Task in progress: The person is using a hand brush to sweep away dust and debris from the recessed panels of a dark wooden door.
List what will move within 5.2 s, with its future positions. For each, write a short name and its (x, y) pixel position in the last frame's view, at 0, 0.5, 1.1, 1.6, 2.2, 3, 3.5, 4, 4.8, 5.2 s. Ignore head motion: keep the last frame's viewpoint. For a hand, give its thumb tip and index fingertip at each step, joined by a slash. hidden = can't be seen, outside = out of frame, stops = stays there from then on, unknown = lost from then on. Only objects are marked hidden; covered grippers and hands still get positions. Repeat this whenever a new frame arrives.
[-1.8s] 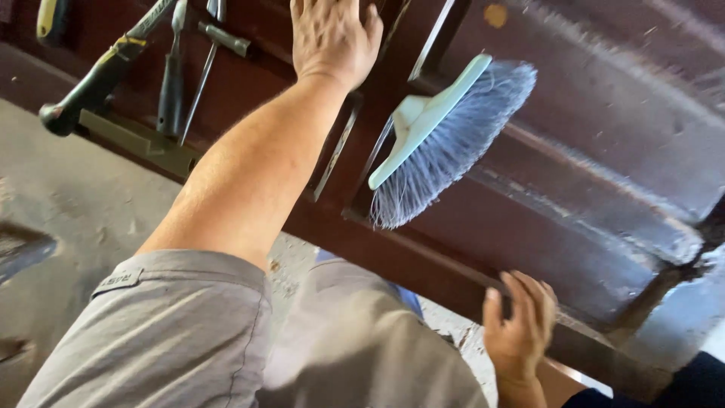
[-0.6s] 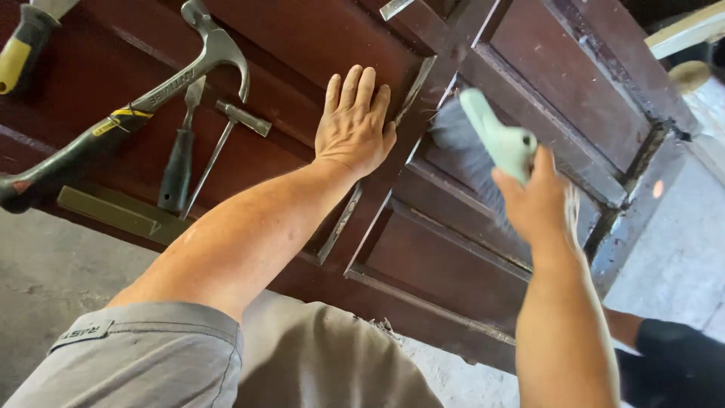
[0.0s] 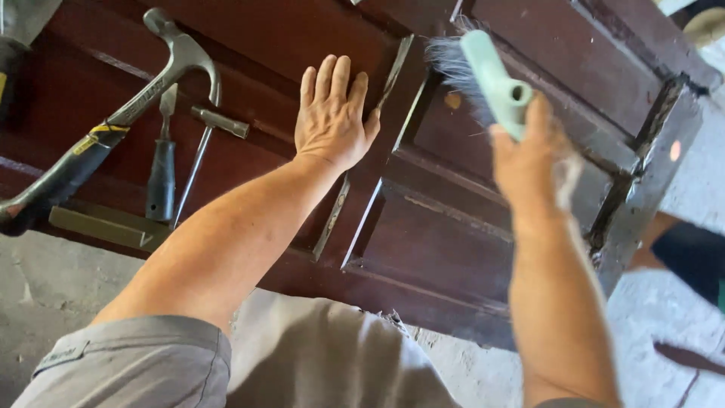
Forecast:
pale green hand brush with blue bristles: (487, 79) (463, 75) (466, 87) (574, 213) (505, 326) (601, 205) (479, 201) (628, 270) (440, 150) (601, 177)
left hand: (378, 111)/(362, 74) (379, 113)/(364, 73) (383, 116)/(366, 79) (393, 120)/(380, 75) (492, 336)/(499, 314) (612, 241)/(591, 213) (487, 239)/(466, 204) (637, 296)/(627, 273) (451, 185)/(421, 153) (605, 212)/(579, 199)
right hand: (500, 132)/(538, 100) (478, 135)/(513, 99) (478, 143)/(521, 116) (575, 267)/(614, 260) (558, 363)/(572, 335) (579, 350)/(594, 341) (585, 354)/(600, 346) (582, 356)/(596, 347) (578, 352)/(590, 344) (573, 349)/(582, 338)

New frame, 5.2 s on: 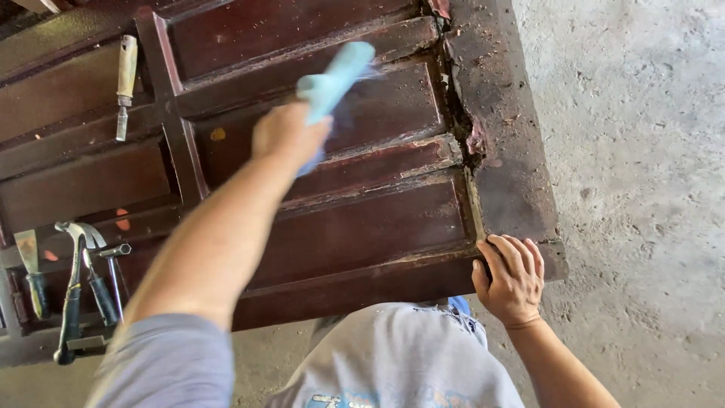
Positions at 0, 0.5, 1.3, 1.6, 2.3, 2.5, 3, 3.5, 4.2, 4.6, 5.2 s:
pale green hand brush with blue bristles: (334, 88) (365, 135) (536, 268) (568, 106) (451, 205) (382, 241) (197, 279) (184, 309) (568, 183) (425, 178) (382, 107)
left hand: (328, 123)/(311, 128) (356, 165)/(332, 182) (502, 269)/(485, 236) (530, 138)/(510, 115) (435, 232)/(413, 216) (367, 272)/(346, 254) (207, 302)/(188, 299) (198, 331)/(175, 325) (561, 221)/(537, 209) (445, 201)/(413, 202) (402, 124)/(371, 128)
right hand: (476, 260)/(479, 242) (474, 257)/(477, 239) (500, 315)/(494, 305) (498, 336)/(497, 326) (515, 308)/(515, 299) (510, 310)/(510, 300) (480, 326)/(482, 315) (473, 343)/(475, 332) (659, 343)/(645, 336) (637, 338)/(624, 325) (665, 292)/(654, 282)

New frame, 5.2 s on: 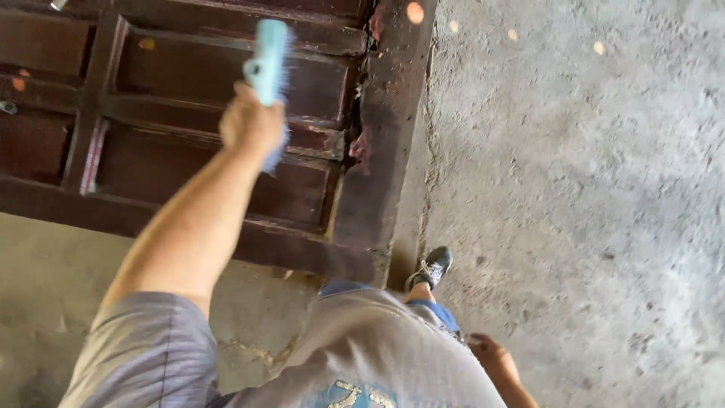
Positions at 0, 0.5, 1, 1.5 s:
pale green hand brush with blue bristles: (270, 77) (487, 102) (436, 75) (247, 48)
left hand: (282, 99)/(256, 91) (471, 123)/(460, 117) (438, 84)/(408, 86) (264, 67)/(246, 74)
right hand: (472, 348)/(471, 338) (587, 266)/(581, 262) (571, 282)/(561, 273) (561, 218)/(547, 209)

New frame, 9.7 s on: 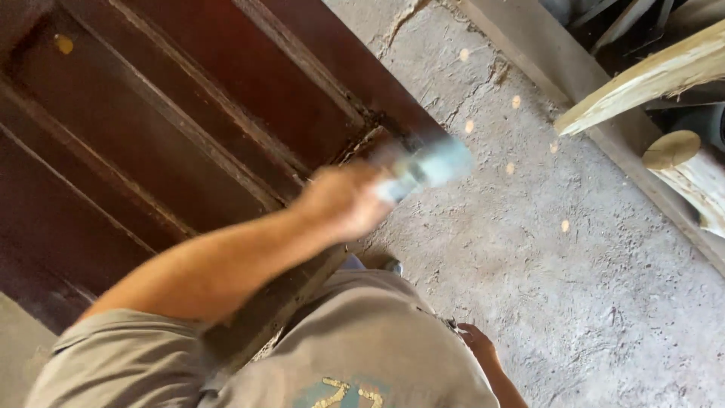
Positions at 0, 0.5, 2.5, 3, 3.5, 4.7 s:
pale green hand brush with blue bristles: (419, 170) (363, 125) outside outside outside outside
left hand: (382, 200)/(382, 194) (343, 171)/(327, 127) outside outside outside outside

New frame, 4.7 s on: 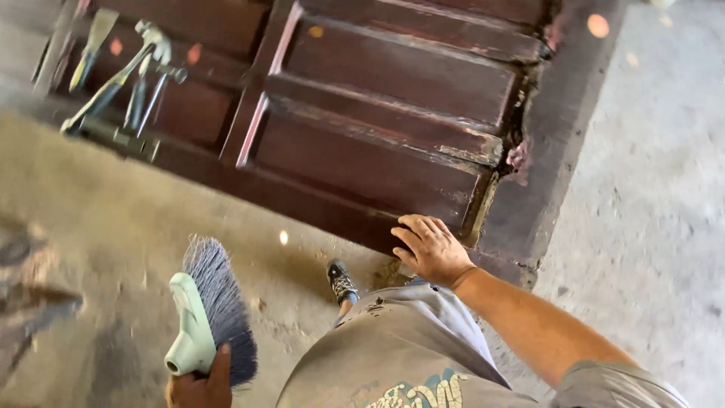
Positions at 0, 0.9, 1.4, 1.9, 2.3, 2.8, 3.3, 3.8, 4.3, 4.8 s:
pale green hand brush with blue bristles: (207, 317) (290, 122) (462, 187) (264, 53) (420, 112) (414, 159) (254, 82) (261, 34) (477, 72) (415, 113)
left hand: (225, 347)/(205, 363) (262, 138)/(260, 122) (416, 188)/(427, 169) (237, 64)/(232, 44) (388, 115)/(388, 101) (376, 160)/(389, 139) (236, 96)/(222, 87) (254, 55)/(235, 39) (463, 99)/(451, 76) (382, 129)/(382, 106)
right hand: (396, 250)/(395, 232) (393, 235)/(400, 219) (392, 223)/(401, 214) (391, 220)/(401, 212) (391, 219)/(404, 209) (394, 217)/(406, 207) (389, 220)/(399, 212) (389, 224)/(400, 215) (408, 228)/(414, 220) (413, 223)/(418, 218)

